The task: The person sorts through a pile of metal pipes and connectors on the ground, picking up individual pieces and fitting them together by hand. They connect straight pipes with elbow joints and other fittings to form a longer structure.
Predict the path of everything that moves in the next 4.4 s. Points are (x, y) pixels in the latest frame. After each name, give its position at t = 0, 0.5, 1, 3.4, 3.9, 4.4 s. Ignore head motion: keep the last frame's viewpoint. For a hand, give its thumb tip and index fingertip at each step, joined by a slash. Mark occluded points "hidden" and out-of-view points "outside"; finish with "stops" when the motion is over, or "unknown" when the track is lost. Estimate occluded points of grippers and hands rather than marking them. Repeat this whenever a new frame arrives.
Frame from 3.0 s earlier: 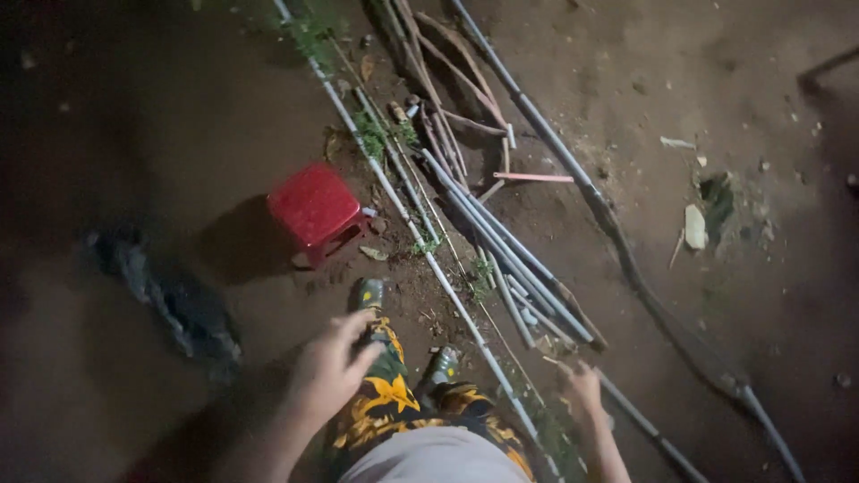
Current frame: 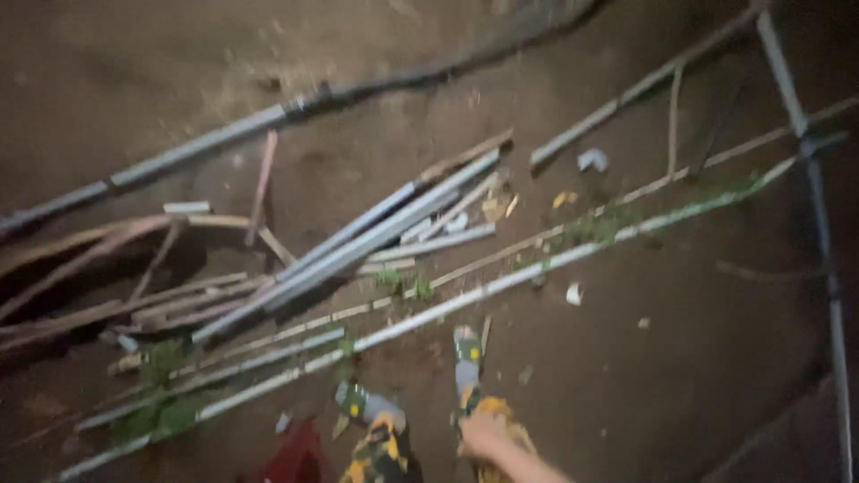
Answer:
right hand: (459, 450)/(472, 433) (494, 336)/(497, 335) (447, 219)/(447, 210) (461, 248)/(462, 237) unknown

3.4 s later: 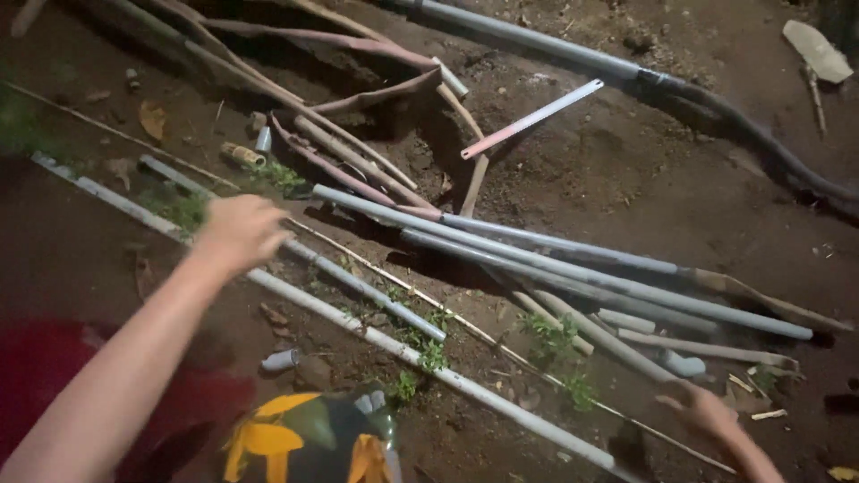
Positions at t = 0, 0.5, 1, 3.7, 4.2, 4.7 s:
long wide light gray pipe: (557, 266) (552, 268) (546, 277) (548, 281) (568, 251) (568, 251)
blue pipe with hose ends: (557, 243) (557, 248) (548, 257) (596, 223) stops
left hand: (288, 228)/(280, 229) (428, 241)/(430, 217) (424, 259)/(423, 231) (498, 270)/(498, 261) (475, 191)/(470, 189) (472, 150)/(463, 144)

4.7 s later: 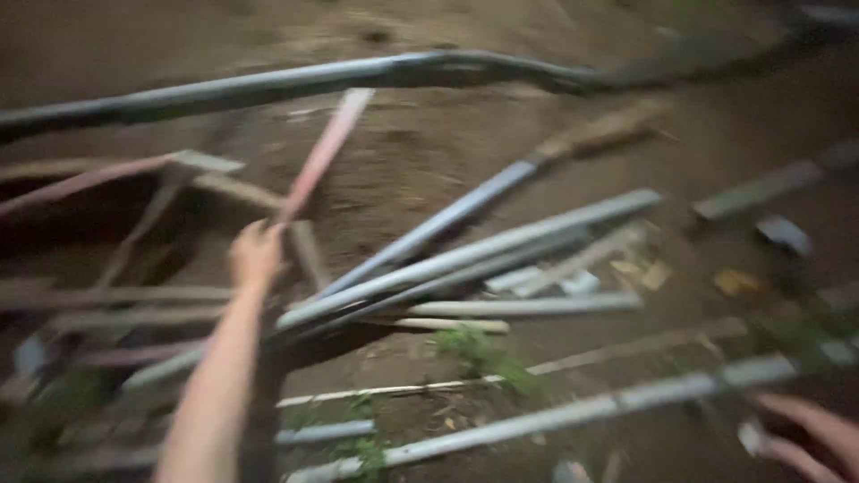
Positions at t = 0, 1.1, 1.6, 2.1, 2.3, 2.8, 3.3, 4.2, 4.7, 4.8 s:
pink and white hacksaw blade: (323, 152) (645, 346) (687, 383) (701, 352) (688, 346) hidden hidden hidden hidden hidden
thin dirty gray pipe: (174, 449) (174, 449) (174, 449) (174, 449) (174, 449) (174, 449) (154, 437) (304, 403) (386, 385) (382, 383)
left hand: (280, 230)/(269, 227) (539, 426)/(532, 422) (604, 467)/(586, 445) (441, 478)/outside outside outside outside (319, 482)/(314, 431) (339, 462)/(349, 413) (347, 458)/(349, 408)
right hand: (770, 458)/(758, 406) (597, 431)/(571, 387) (640, 434)/(634, 414) (686, 372)/(702, 376) (638, 307)/(638, 292) (438, 376)/(434, 370) (348, 416)/(339, 413) unknown

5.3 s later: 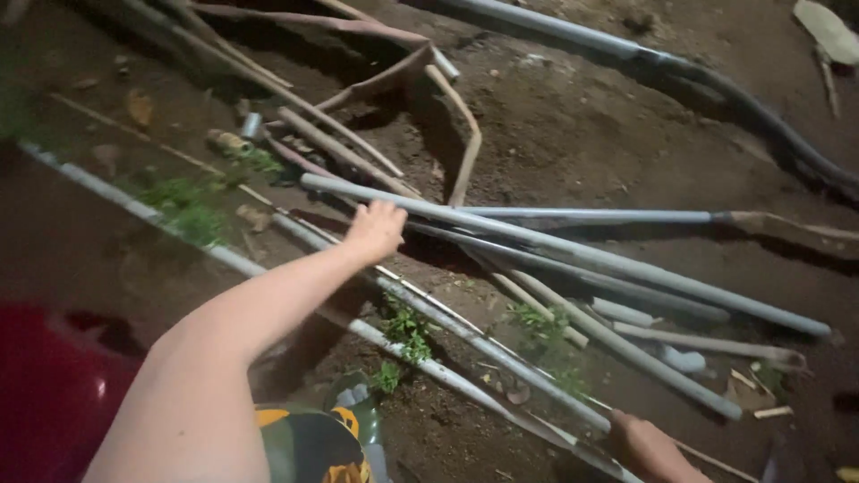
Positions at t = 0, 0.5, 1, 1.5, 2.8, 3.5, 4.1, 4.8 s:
pink and white hacksaw blade: hidden outside outside hidden (772, 467) outside outside outside
long wide light gray pipe: (564, 248) (537, 247) (584, 319) (646, 310) (758, 392) outside outside outside
thin dirty gray pipe: (446, 322) (441, 320) (467, 327) (454, 303) (429, 284) (422, 259) (390, 245) (390, 241)
left hand: (403, 241)/(399, 220) (408, 233)/(400, 214) (405, 278)/(400, 259) (481, 266)/(473, 240) (429, 282)/(442, 279) (409, 269)/(427, 247) (388, 254)/(400, 238) (379, 250)/(389, 232)
right hand: (607, 440)/(613, 436) (608, 455)/(620, 453) (614, 439)/(619, 433) (639, 411)/(638, 400) (781, 409)/(772, 393) (858, 462)/outside (814, 445)/(808, 437) outside

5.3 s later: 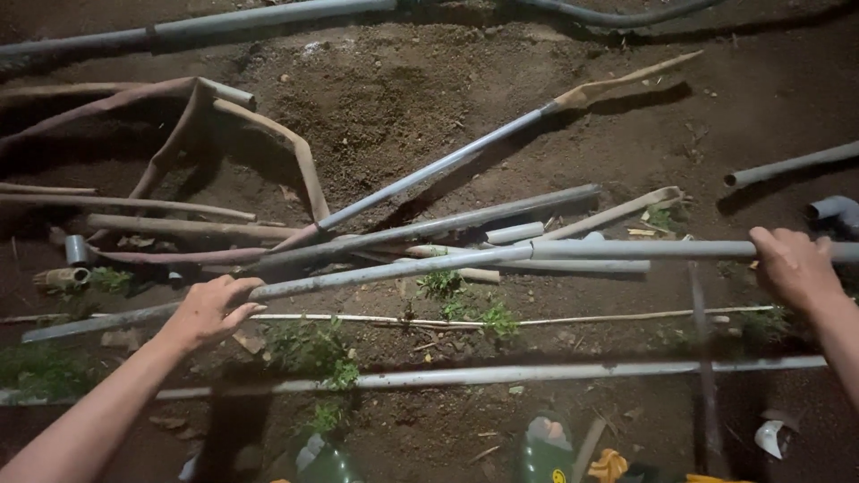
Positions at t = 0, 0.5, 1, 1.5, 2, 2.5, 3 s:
pink and white hacksaw blade: (705, 356) (701, 330) (703, 349) (702, 337) (701, 325) (717, 381) (718, 351)
long wide light gray pipe: (805, 251) (780, 243) (695, 240) (680, 222) (634, 232) (645, 225) (644, 200)
thin dirty gray pipe: (279, 290) (294, 292) (310, 283) (298, 271) (290, 271) (301, 281) (282, 266)
left hand: (257, 308)/(262, 285) (292, 307)/(300, 282) (322, 297)/(327, 270) (316, 279)/(321, 255) (305, 282)/(280, 266) (333, 299)/(306, 286) (313, 287)/(300, 257)
right hand: (761, 272)/(763, 257) (732, 259)/(716, 250) (692, 255)/(679, 248) (694, 230)/(688, 226) (687, 233)/(686, 226) (626, 228)/(620, 225) (684, 201)/(674, 195)

